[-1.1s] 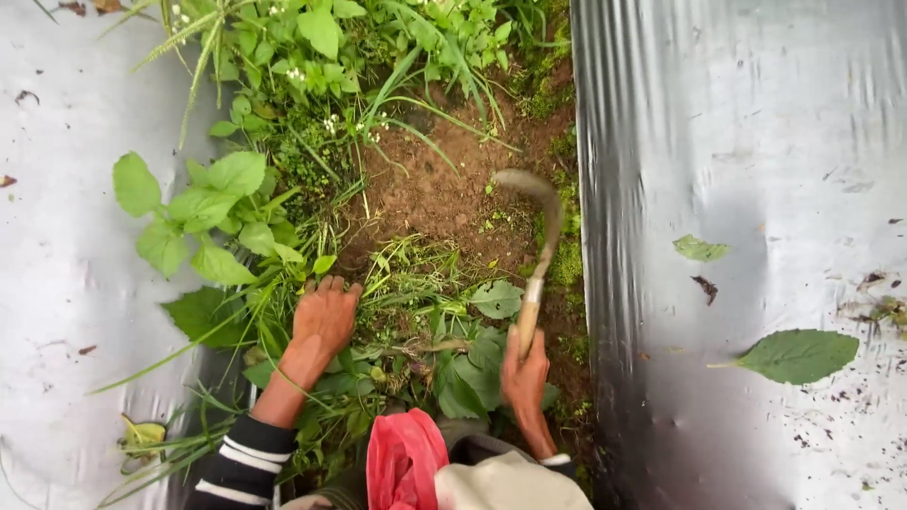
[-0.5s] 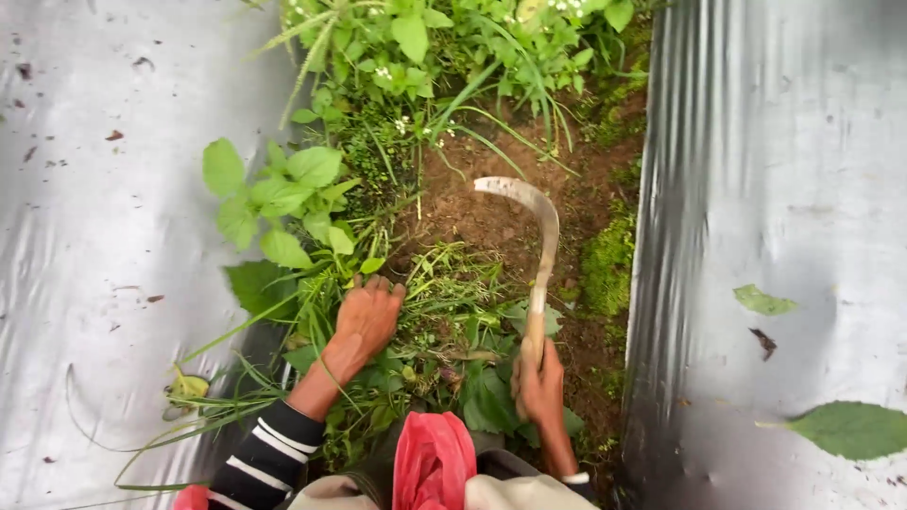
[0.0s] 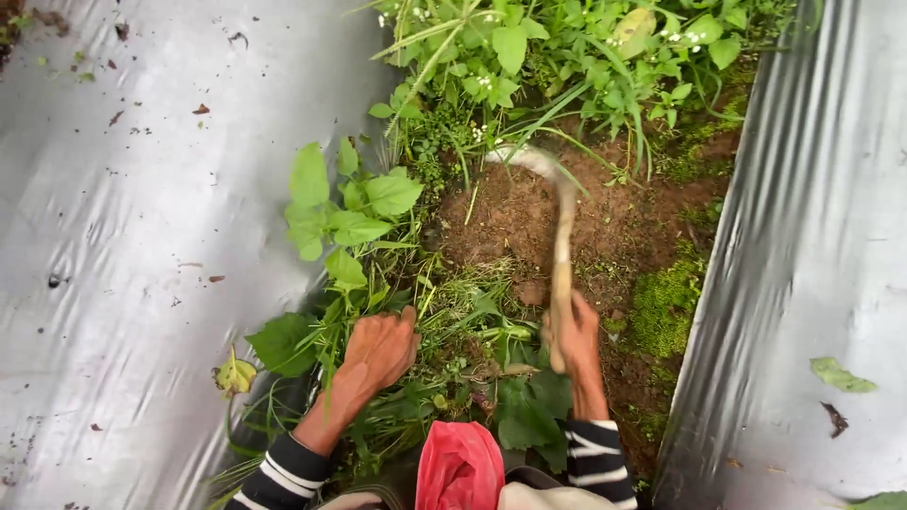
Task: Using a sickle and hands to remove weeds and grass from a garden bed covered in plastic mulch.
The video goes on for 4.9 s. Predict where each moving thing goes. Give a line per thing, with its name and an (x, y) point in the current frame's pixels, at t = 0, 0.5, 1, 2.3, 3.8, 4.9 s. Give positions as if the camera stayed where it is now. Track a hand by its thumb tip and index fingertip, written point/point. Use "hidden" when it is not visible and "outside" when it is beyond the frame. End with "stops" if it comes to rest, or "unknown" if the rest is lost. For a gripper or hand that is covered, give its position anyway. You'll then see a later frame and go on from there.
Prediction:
curved sickle with wooden handle: (563, 244) (504, 262) (519, 247) (487, 296) (521, 294) (496, 330)
bunch of cut weeds and grass: (446, 347) (446, 347) (446, 347) (446, 347) (428, 348) (409, 379)
broad-leaved light green weed: (347, 213) (347, 213) (347, 213) (309, 311) (314, 327) (310, 412)
left hand: (410, 337)/(404, 329) (410, 339)/(406, 323) (409, 340)/(409, 315) (391, 256)/(386, 263) (409, 301)/(415, 294) (415, 380)/(417, 359)
right hand: (557, 299)/(545, 295) (528, 292)/(523, 283) (523, 291)/(518, 279) (496, 333)/(500, 303) (529, 357)/(537, 324) (510, 391)/(530, 389)

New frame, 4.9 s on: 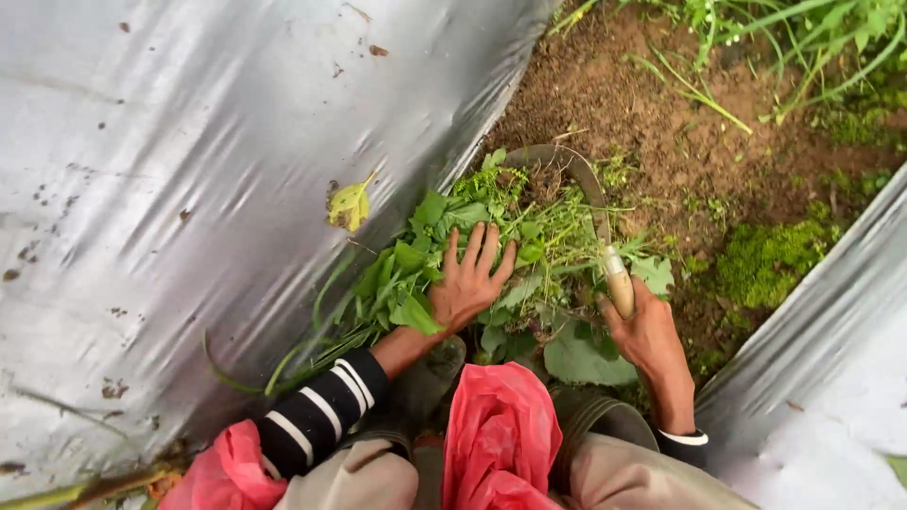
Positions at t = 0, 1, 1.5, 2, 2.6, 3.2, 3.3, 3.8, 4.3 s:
curved sickle with wooden handle: (605, 238) (661, 287) (684, 274) (659, 296) (653, 299) (605, 327) (599, 331) (698, 271) (611, 316)
bunch of cut weeds and grass: (482, 262) (585, 250) (597, 250) (605, 236) (600, 240) (610, 225) (626, 227) (588, 192) (666, 200)
broad-leaved light green weed: (404, 269) (557, 169) (557, 169) (589, 137) (581, 135) (617, 147) (645, 153) (608, 110) (706, 155)
left hand: (498, 265)/(513, 244) (603, 347)/(666, 351) (594, 347)/(621, 354) (485, 325)/(492, 328) (489, 272)/(456, 248) (561, 259)/(481, 224) (579, 273)/(496, 230) (518, 235)/(462, 225) (568, 240)/(521, 179)
right hand: (605, 302)/(622, 305) (646, 354)/(661, 348) (671, 347)/(682, 328) (634, 344)/(642, 345) (637, 329)/(632, 337) (584, 350)/(584, 358) (579, 352)/(580, 360) (665, 286)/(651, 294) (594, 328)/(588, 338)

